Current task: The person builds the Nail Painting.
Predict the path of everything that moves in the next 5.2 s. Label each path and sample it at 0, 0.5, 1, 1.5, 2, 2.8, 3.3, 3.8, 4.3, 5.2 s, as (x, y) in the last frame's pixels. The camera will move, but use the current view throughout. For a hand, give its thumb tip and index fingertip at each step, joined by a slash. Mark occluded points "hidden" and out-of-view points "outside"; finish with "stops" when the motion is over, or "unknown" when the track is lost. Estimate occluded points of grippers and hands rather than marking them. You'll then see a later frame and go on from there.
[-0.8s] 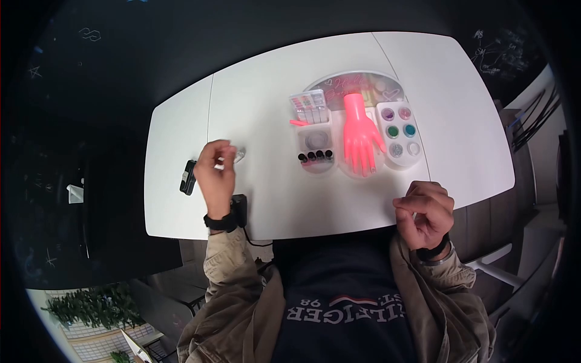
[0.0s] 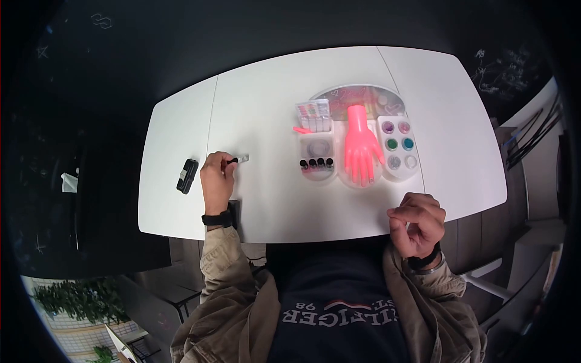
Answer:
clear nail polish bottle with black cap: (240, 159) (262, 162) (288, 166) (316, 171) stops
left hand: (232, 165)/(229, 159) (302, 177)/(305, 172) (312, 177)/(315, 171) (272, 172)/(275, 170) (271, 214)/(273, 213) (335, 271)/(331, 266) (337, 273)/(334, 269) (340, 269)/(340, 265) (338, 266)/(339, 267) (340, 270)/(339, 265)
right hand: (390, 213)/(391, 212) (390, 214)/(391, 213) (392, 214)/(394, 211) (392, 214)/(393, 213) (391, 234)/(392, 236) (360, 249)/(362, 248) (348, 258)/(350, 257) stops

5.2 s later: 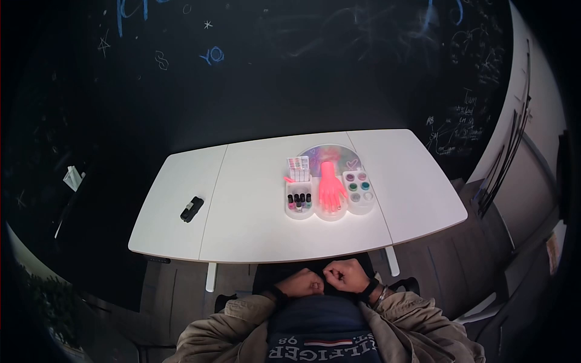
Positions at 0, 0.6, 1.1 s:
left hand: (321, 294)/(319, 290) (321, 293)/(318, 289) (314, 276)/(313, 273)

